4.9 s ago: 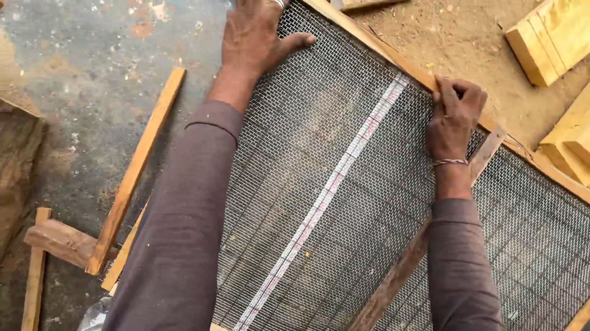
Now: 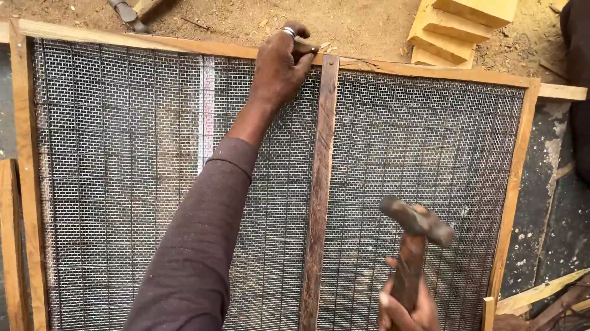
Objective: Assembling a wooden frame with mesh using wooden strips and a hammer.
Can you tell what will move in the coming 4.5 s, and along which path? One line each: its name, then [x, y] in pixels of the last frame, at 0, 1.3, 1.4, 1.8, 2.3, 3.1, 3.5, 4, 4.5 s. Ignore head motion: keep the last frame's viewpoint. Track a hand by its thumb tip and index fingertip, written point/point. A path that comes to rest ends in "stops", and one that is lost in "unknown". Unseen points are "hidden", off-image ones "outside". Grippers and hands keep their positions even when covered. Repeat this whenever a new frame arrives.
ball-peen hammer with dark wooden handle: [411, 253] [355, 77] [343, 80] [342, 79] [342, 83] [344, 93] [361, 82] [332, 91] [356, 81]
left hand: [309, 52]/[307, 40] [311, 53]/[301, 42] [311, 51]/[302, 40] [308, 52]/[299, 36] [306, 54]/[298, 38] [301, 63]/[298, 54] [295, 62]/[294, 53] [289, 60]/[292, 51] [290, 62]/[293, 50]
right hand: [381, 284]/[387, 255] [342, 116]/[344, 97] [339, 115]/[340, 98] [334, 115]/[333, 100] [325, 119]/[329, 104] [326, 120]/[328, 103] [345, 106]/[355, 78] [330, 106]/[336, 93] [342, 109]/[352, 89]

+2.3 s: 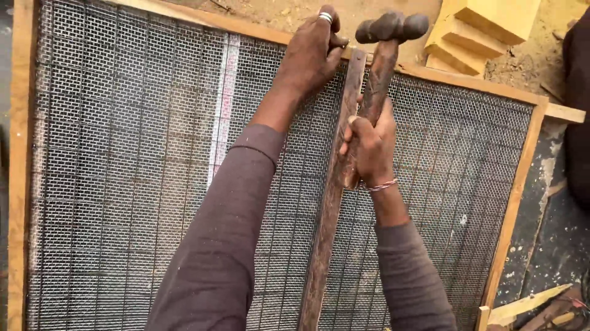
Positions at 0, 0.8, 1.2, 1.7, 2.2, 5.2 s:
ball-peen hammer with dark wooden handle: [378, 83] [377, 93] [405, 85] [369, 90] [398, 84] [441, 70]
left hand: [340, 46]/[335, 28] [335, 56]/[331, 45] [328, 54]/[328, 43] [322, 51]/[326, 41] [323, 53]/[327, 41] outside
right hand: [355, 118]/[359, 103] [356, 119]/[358, 101] [387, 108]/[397, 80] [366, 105]/[370, 92] [380, 110]/[390, 91] [426, 82]/[431, 80]

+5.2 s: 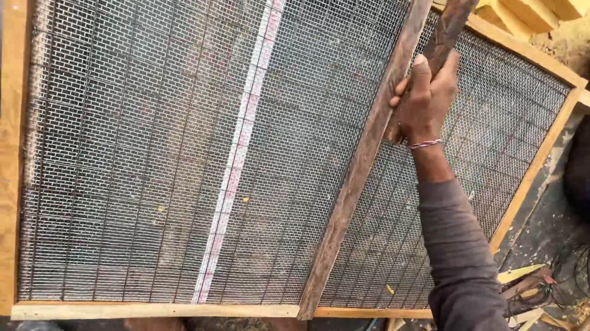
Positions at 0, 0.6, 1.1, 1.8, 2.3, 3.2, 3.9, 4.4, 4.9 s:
ball-peen hammer with dark wooden handle: [441, 46] [447, 13] [442, 38] [446, 68] [449, 58] outside outside outside outside
left hand: [44, 305]/[41, 295] outside unknown
right hand: [424, 55]/[428, 57] [425, 43]/[430, 39] [419, 57]/[424, 61] [425, 79]/[424, 86] [425, 73]/[427, 80] outside outside outside outside

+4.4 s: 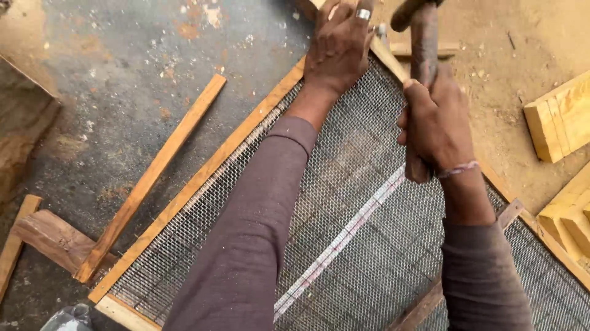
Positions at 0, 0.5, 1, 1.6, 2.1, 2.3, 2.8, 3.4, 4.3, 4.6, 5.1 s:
ball-peen hammer with dark wooden handle: [423, 66] [464, 67] [453, 80] [423, 65] [418, 61] [417, 63] [465, 123] [482, 284] [471, 263] [450, 164] [462, 102]
left hand: [374, 29]/outside [371, 35]/[370, 2] [374, 37]/outside [375, 32]/outside [375, 31]/outside [374, 29]/outside [376, 36]/outside [394, 251]/[390, 245] [317, 93]/[286, 70] [331, 97]/[295, 56] [415, 125]/[406, 55]
right hand: [409, 81]/[415, 82] [447, 84]/[448, 84] [437, 93]/[437, 96] [405, 83]/[412, 76] [405, 77]/[408, 75] [413, 73]/[416, 70] [449, 144]/[438, 133] [472, 303]/[462, 280] [463, 291]/[464, 261] [440, 185]/[447, 155] [442, 126]/[466, 88]

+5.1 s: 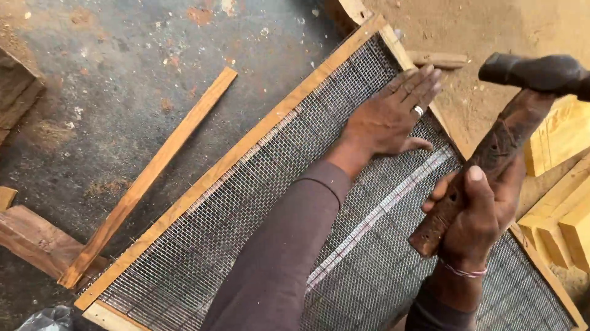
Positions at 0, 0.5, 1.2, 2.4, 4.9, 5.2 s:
ball-peen hammer with dark wooden handle: [498, 147] [469, 108] [432, 92] [494, 69] [518, 229] [508, 213]
left hand: [431, 151]/[439, 80] [431, 159]/[433, 108] [431, 162]/[438, 110] [429, 147]/[428, 123] [171, 294]/[171, 298] [176, 300]/[172, 306]
right hand: [475, 167]/[501, 133] [452, 137]/[490, 86] [438, 116]/[482, 61] [496, 90]/[493, 78] [523, 182]/[492, 184] [527, 207]/[503, 219]

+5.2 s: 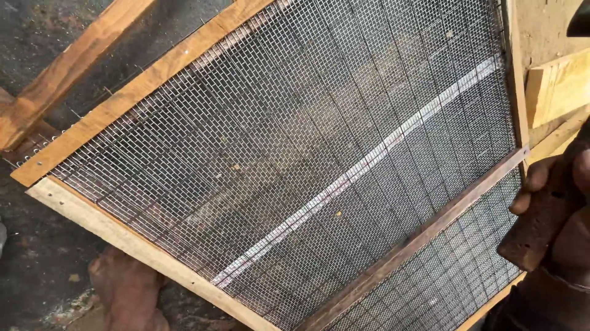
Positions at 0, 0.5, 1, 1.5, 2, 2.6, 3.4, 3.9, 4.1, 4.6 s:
ball-peen hammer with dark wooden handle: [556, 188] [539, 149] [535, 162] [536, 166] [507, 179] [520, 182] [511, 222] [581, 155] [587, 135] [582, 103]
left hand: [150, 258]/[144, 265] [152, 258]/[146, 261] [154, 243]/[155, 242] [165, 233]/[165, 230] outside outside outside outside outside outside
right hand: [585, 184]/[547, 195] [529, 172]/[572, 118] [520, 185]/[585, 127] [525, 191]/[583, 135] [496, 200]/[537, 157] [516, 199]/[556, 160] [492, 251]/[529, 230] [565, 181]/outside [566, 163]/outside [563, 129]/outside

